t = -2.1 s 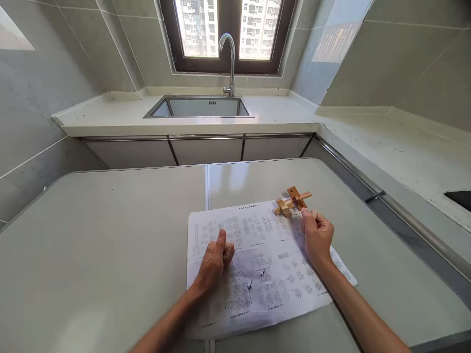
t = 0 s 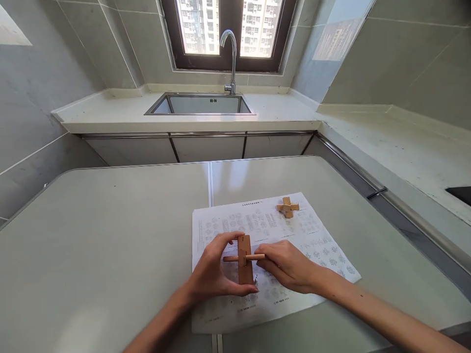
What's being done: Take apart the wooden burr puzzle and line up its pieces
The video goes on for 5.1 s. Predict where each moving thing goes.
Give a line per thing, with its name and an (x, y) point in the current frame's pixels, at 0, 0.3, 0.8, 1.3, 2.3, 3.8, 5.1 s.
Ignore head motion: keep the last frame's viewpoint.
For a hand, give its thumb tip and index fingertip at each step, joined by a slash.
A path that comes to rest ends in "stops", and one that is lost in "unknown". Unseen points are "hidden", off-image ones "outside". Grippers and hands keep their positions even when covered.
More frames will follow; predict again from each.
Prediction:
reddish-brown flat wooden piece with C-shaped notch: (245, 262) (246, 262) (247, 262) (248, 264) (245, 266) (198, 236) (198, 236)
reddish-brown flat wooden piece with closed slot: (246, 258) (243, 258) (243, 258) (242, 260) (234, 270) (256, 279) (238, 282)
reddish-brown flat wooden piece with C-shaped notch: (244, 257) (246, 256) (248, 256) (248, 258) (246, 267) (245, 275) (257, 285)
left hand: (255, 292)/(243, 236) (255, 286)/(247, 241) (256, 287)/(248, 241) (255, 290)/(250, 244) (258, 304)/(245, 235) (232, 246)/(261, 258) (235, 255)/(248, 267)
right hand: (261, 259)/(264, 269) (260, 260)/(257, 264) (261, 259)/(262, 268) (259, 263)/(256, 266) (259, 270)/(269, 283) (268, 280)/(270, 293) (276, 290)/(279, 305)

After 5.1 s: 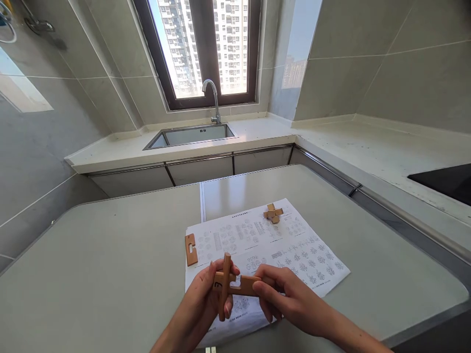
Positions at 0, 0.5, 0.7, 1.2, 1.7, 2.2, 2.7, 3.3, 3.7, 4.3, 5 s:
reddish-brown flat wooden piece with closed slot: (224, 286) (183, 255) (176, 253) (178, 250) (177, 249) (179, 251) (179, 257) stops
reddish-brown flat wooden piece with C-shaped notch: (239, 284) (246, 265) (234, 256) (200, 244) (196, 242) (200, 244) stops
pale notched wooden block with black mark: (273, 214) (273, 214) (273, 214) (273, 214) (273, 214) (273, 214) (273, 214) (276, 210) (257, 222) (218, 251) (224, 256)
pale notched wooden block: (272, 212) (272, 212) (272, 212) (272, 212) (272, 212) (272, 212) (272, 212) (278, 207) (260, 221) (222, 251) (223, 260)
pale notched wooden block: (276, 213) (276, 213) (276, 213) (276, 213) (276, 213) (276, 213) (276, 213) (281, 212) (262, 224) (228, 251) (229, 258)
left hand: (217, 259)/(233, 271) (185, 247)/(185, 237) (178, 243)/(175, 233) (176, 251)/(184, 239) (178, 255)/(189, 242) (179, 253)/(189, 243) (176, 251)/(180, 238) (163, 253)/(163, 250) (188, 250)/(193, 253) (233, 263)/(235, 247) (228, 281)/(239, 251)
right hand: (251, 283)/(261, 303) (256, 267)/(267, 285) (242, 258)/(250, 275) (208, 253)/(212, 261) (197, 255)/(202, 258) (234, 236)/(238, 246) (275, 215)/(281, 204) (276, 210)/(276, 210) (264, 221)/(258, 223) (230, 253)/(225, 247) (225, 275)/(231, 286)

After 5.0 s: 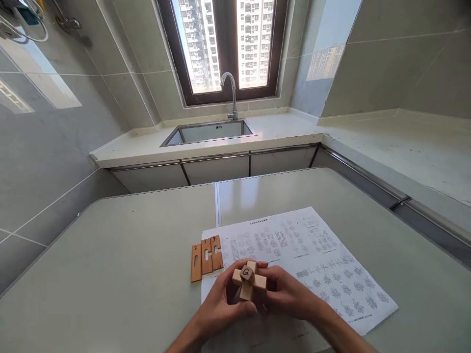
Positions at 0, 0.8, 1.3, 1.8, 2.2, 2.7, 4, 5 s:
pale notched wooden block with black mark: (247, 276) (242, 274) (249, 267) (261, 265) (252, 264) (252, 260) (251, 258) (241, 264)
pale notched wooden block: (248, 283) (249, 282) (252, 282) (258, 273) (258, 274) (246, 263) (246, 260) (260, 272)
pale notched wooden block: (254, 280) (253, 272) (256, 270) (256, 267) (246, 265) (261, 271) (261, 268) (269, 280)
left hand: (254, 311)/(262, 268) (267, 302)/(254, 265) (266, 296)/(254, 255) (251, 279)/(253, 257) (244, 269)/(245, 265) (247, 269)/(250, 261) (251, 272)/(252, 273) (239, 277)/(232, 284)
right hand: (248, 297)/(253, 307) (254, 293)/(244, 269) (258, 300)/(243, 251) (256, 287)/(245, 253) (253, 289)/(243, 261) (260, 272)/(250, 263) (259, 274)/(264, 283) (270, 295)/(287, 312)

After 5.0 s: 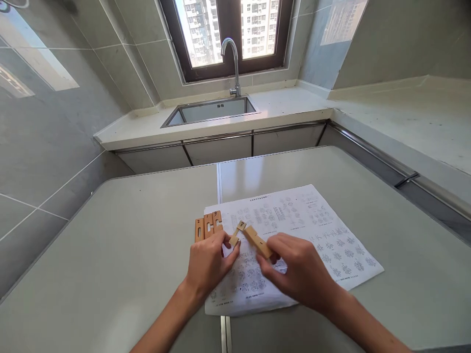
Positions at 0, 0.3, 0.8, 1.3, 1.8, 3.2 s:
pale notched wooden block with black mark: (237, 233) (243, 244) (251, 250) (232, 225) (223, 221) (223, 223)
pale notched wooden block: (253, 239) (261, 243) (257, 246) (237, 224) (228, 220) (229, 221)
pale notched wooden block: (260, 244) (277, 237) (265, 245) (243, 223) (235, 219) (236, 220)
left hand: (235, 245)/(229, 250) (246, 253)/(235, 262) (271, 266)/(256, 231) (248, 236)/(243, 218) (237, 233)/(232, 212) (188, 280)/(166, 305)
right hand: (261, 257)/(274, 269) (283, 245)/(294, 253) (274, 259)/(278, 259) (302, 269)/(292, 267) (300, 266)/(293, 268) (305, 261)/(307, 273)

